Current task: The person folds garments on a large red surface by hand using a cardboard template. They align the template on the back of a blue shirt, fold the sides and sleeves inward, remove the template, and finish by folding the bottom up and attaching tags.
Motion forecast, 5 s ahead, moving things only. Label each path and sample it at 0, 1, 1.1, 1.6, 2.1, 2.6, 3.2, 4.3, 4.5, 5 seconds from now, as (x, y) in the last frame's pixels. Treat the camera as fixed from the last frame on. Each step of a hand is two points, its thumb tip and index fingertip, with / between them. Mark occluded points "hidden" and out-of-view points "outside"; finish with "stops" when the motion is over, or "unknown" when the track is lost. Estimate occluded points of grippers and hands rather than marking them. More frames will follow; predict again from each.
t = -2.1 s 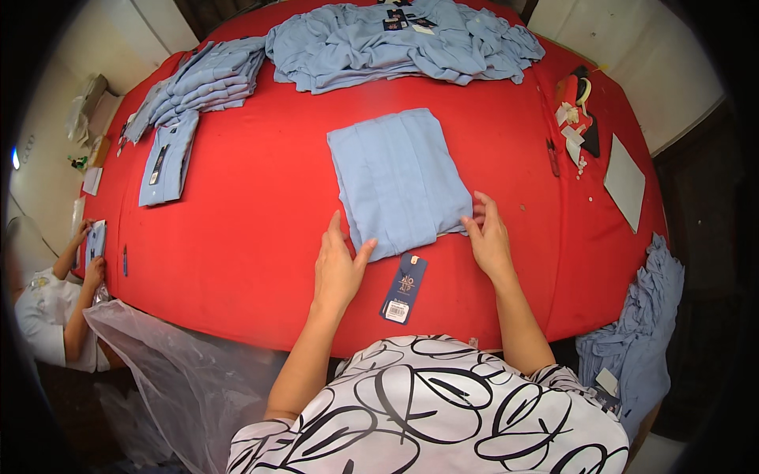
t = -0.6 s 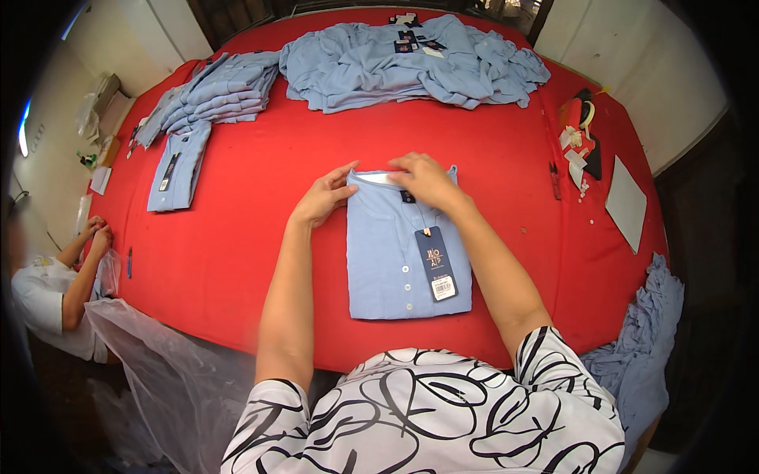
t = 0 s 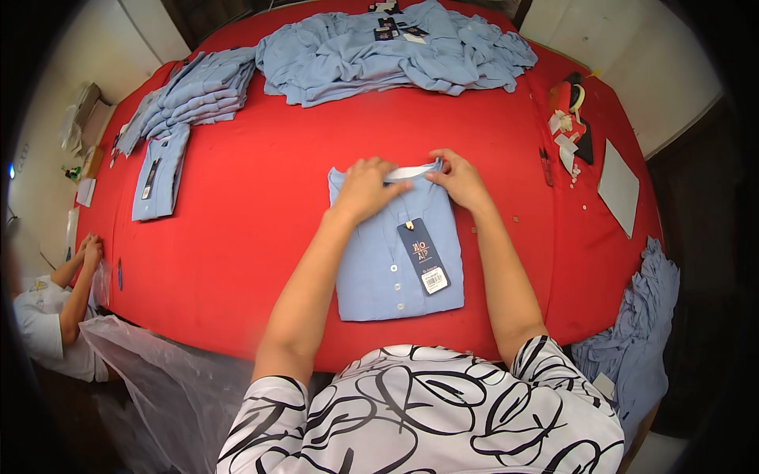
folded light blue shirt with tag: (397, 245) (396, 241) (394, 242) (393, 241) (390, 242) (394, 240) (396, 240) (209, 170) (195, 170) (195, 170)
light blue long-sleeved shirt with tag: (397, 51) (397, 51) (397, 51) (397, 51) (397, 51) (397, 51) (397, 51) (386, 63) (388, 126) (406, 228)
left hand: (398, 181)/(386, 169) (404, 229)/(388, 220) (411, 231)/(394, 219) (406, 227)/(396, 213) (339, 215)/(319, 198) (334, 215)/(337, 192) (336, 201)/(345, 173) (171, 140)/(169, 134) (226, 150)/(226, 136) (317, 274)/(315, 259)
right hand: (429, 172)/(432, 157) (436, 212)/(437, 202) (431, 211)/(434, 207) (428, 208)/(433, 209) (408, 227)/(420, 212) (428, 199)/(436, 188) (435, 203)/(427, 175) (354, 58)/(369, 59) (356, 188)/(361, 183) (455, 298)/(447, 294)

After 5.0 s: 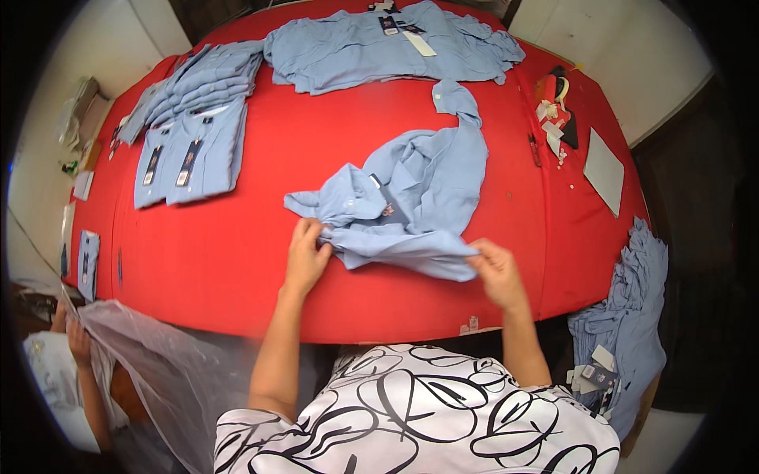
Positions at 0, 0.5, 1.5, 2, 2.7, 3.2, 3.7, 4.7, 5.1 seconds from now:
light blue long-sleeved shirt with tag: (409, 207) (394, 238) (403, 226) (380, 212) (357, 211) (361, 211) (368, 216) stops
left hand: (328, 247)/(326, 232) (301, 353)/(293, 336) (343, 345)/(348, 313) (190, 345)/(190, 317) (232, 190)/(202, 172) (238, 230)/(225, 215) (192, 192)/(195, 182) (331, 253)/(325, 247) (342, 251)/(334, 254)
right hand: (462, 260)/(455, 258) (481, 261)/(479, 257) (523, 252)/(520, 245) (524, 224)/(521, 217) (505, 148)/(510, 134) (520, 222)/(528, 219) (563, 193)/(561, 185) (354, 252)/(350, 248) (362, 255)/(357, 251)

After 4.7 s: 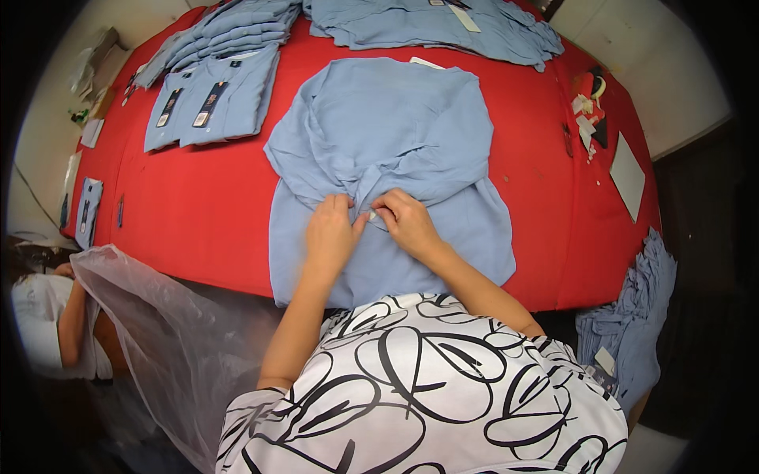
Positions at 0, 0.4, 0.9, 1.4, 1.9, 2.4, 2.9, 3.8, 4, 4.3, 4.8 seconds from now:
light blue long-sleeved shirt with tag: (389, 180) (392, 180) (396, 180) (402, 175) (404, 166) (395, 165) (398, 162) (434, 179) (428, 180) (445, 189) (415, 183)
small white sticker: (372, 216) (375, 213) (380, 214) (394, 205) (576, 130) hidden hidden hidden hidden hidden hidden
left hand: (357, 211)/(351, 203) (369, 210)/(359, 213) (375, 219)/(363, 209) (370, 217)/(361, 205) (357, 231)/(352, 220) (354, 245)/(349, 239) (250, 194)/(234, 180) (383, 135)/(390, 123) (382, 120)/(380, 99) (328, 170)/(319, 150) (300, 179)/(298, 167)
right hand: (383, 212)/(378, 208) (390, 217)/(387, 211) (387, 214)/(387, 211) (398, 203)/(394, 203) (576, 130)/(576, 131) (583, 104)/(588, 106) (478, 196)/(493, 181) (439, 184)/(454, 157) (440, 231)/(442, 199) (519, 192)/(528, 181) (559, 129)/(565, 130)

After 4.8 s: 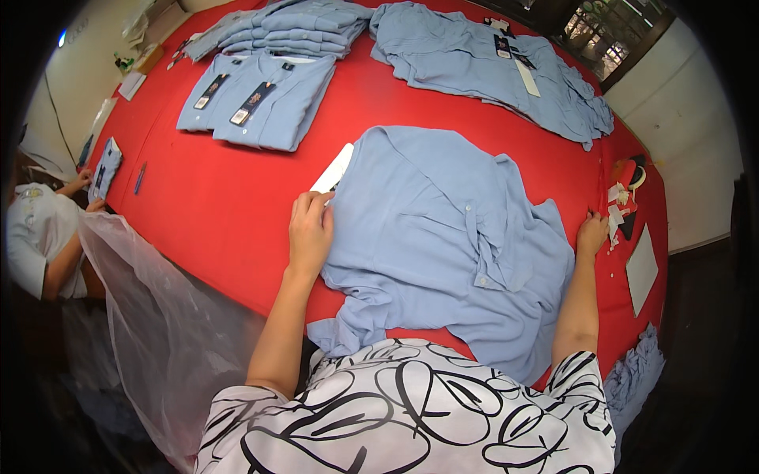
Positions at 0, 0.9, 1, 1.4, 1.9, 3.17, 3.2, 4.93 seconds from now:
light blue long-sleeved shirt with tag: (441, 243) (437, 231) (438, 232) (437, 230) (436, 231) (435, 230) (435, 231) (517, 97)
small thread snips: (591, 217) (360, 184) (360, 185) (358, 183) (366, 181) (362, 194) (364, 194) hidden
left hand: (329, 208)/(329, 195) (334, 179)/(332, 183) (334, 179)/(332, 183) (333, 177)/(332, 180) (342, 199)/(333, 190) (342, 187)/(338, 182) (343, 187)/(339, 182) outside
right hand: (591, 212)/(597, 214) (356, 190)/(359, 174) (357, 192)/(357, 177) (359, 190)/(359, 178) (364, 191)/(369, 178) (361, 202)/(363, 192) (362, 200)/(363, 190) (732, 187)/(723, 165)

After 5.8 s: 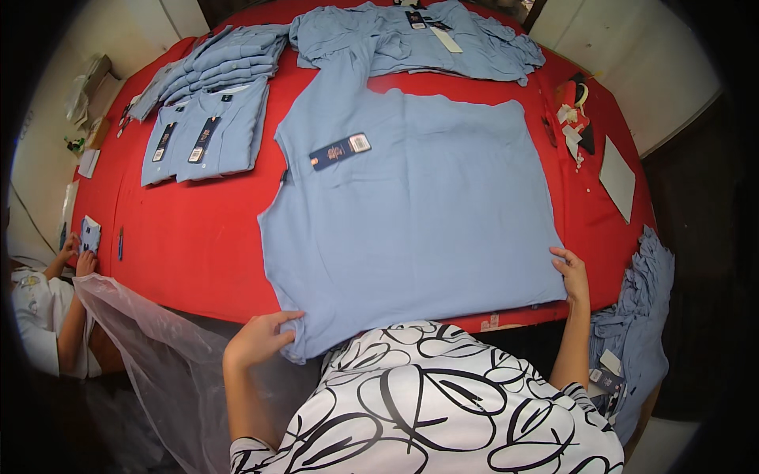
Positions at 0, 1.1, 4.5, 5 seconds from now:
light blue long-sleeved shirt with tag: (409, 213) (412, 207) (394, 195) (394, 195)
left hand: (286, 330)/(293, 312) (317, 129)/(299, 111) unknown
right hand: (553, 261)/(550, 250) (506, 131)/(529, 128) outside unknown

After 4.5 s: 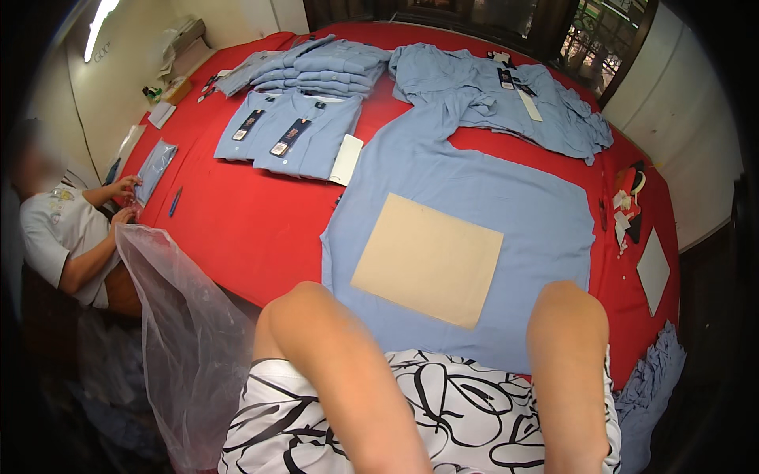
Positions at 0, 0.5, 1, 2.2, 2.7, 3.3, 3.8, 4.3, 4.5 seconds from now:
light blue long-sleeved shirt with tag: (460, 249) (460, 249) (460, 249) (460, 249) (460, 249) (460, 249) (435, 243) (413, 232) (435, 253)
tan cardboard folding template: (428, 260) (428, 260) (428, 260) (428, 225) (386, 223) (383, 225) (380, 226) (379, 227) (387, 225)

